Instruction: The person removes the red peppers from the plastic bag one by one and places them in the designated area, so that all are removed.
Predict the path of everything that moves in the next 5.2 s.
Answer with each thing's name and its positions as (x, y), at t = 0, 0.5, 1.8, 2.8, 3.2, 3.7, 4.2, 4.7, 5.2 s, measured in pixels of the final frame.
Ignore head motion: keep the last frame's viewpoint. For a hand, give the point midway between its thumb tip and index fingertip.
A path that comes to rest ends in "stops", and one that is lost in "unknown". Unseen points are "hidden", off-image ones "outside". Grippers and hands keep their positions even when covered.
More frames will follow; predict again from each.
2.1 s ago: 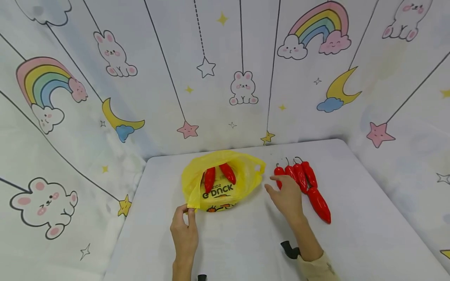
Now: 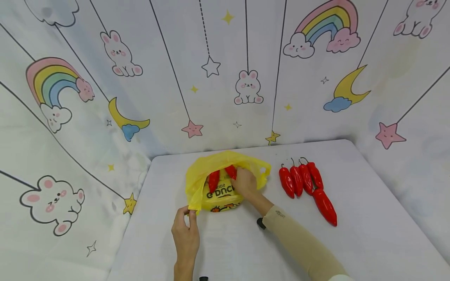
red pepper: (231, 172) (232, 172) (231, 174) (235, 178) (239, 181) (243, 184) (253, 186) (264, 186) (281, 186)
right hand: (235, 177) (237, 180) (237, 182) (241, 188) (246, 190) (250, 193) (260, 197) (272, 198) (287, 199)

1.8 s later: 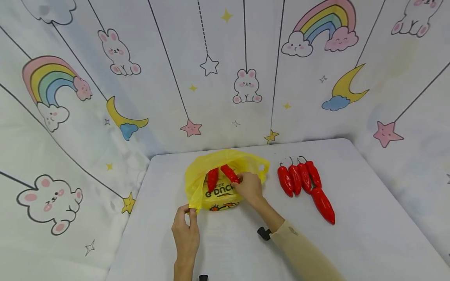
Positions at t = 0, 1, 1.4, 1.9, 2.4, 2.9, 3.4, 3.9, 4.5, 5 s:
red pepper: (230, 173) (233, 177) (238, 180) (241, 183) (252, 185) (263, 185) (279, 185) (293, 191) (308, 199) (309, 204)
right hand: (236, 181) (240, 187) (245, 189) (249, 192) (258, 196) (270, 196) (286, 198) (299, 204) (315, 212) (316, 217)

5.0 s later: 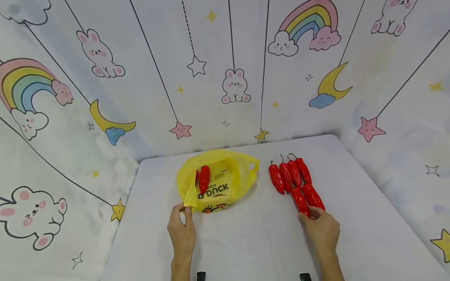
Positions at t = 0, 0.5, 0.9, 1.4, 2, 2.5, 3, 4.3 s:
right hand: (307, 212) (309, 210) (300, 200) (273, 186) (240, 179) (221, 179) (208, 177) (204, 184)

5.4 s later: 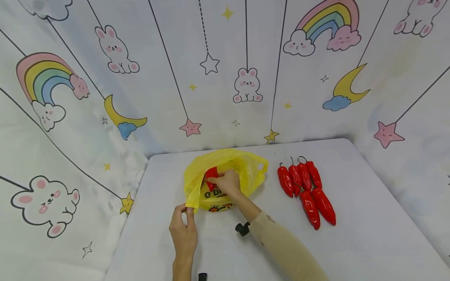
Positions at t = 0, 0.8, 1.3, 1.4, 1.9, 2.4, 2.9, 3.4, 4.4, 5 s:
red pepper: (212, 177) (215, 179) (218, 181) (218, 181) (222, 184) (226, 187) (233, 191) (240, 194) (262, 199) (281, 203)
right hand: (214, 179) (217, 181) (219, 183) (220, 184) (224, 187) (228, 189) (235, 194) (243, 197) (266, 202) (285, 205)

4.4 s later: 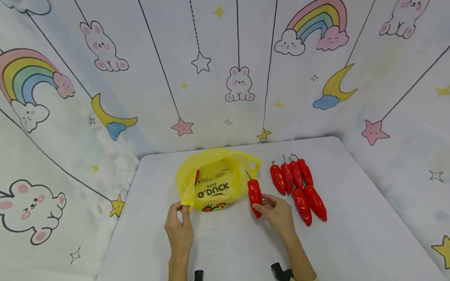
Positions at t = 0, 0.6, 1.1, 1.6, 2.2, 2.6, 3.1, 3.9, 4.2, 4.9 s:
red pepper: (255, 197) (273, 201) (286, 203) (293, 203) (299, 203) stops
right hand: (259, 201) (277, 203) (290, 207) (297, 210) (305, 211) (307, 206) (282, 193) (235, 179) (226, 180) (207, 184)

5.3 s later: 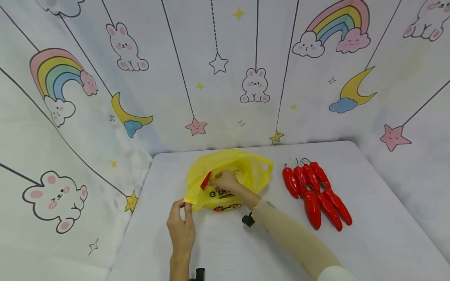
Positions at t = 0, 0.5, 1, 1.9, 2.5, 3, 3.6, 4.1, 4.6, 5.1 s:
red pepper: (206, 180) (206, 181) (207, 182) (211, 183) (216, 180) (220, 181) (227, 182) (235, 185) (241, 191) (248, 193)
right hand: (213, 180) (210, 181) (209, 182) (214, 176) (217, 178) (220, 180) (228, 182) (236, 186) (242, 190) (249, 192)

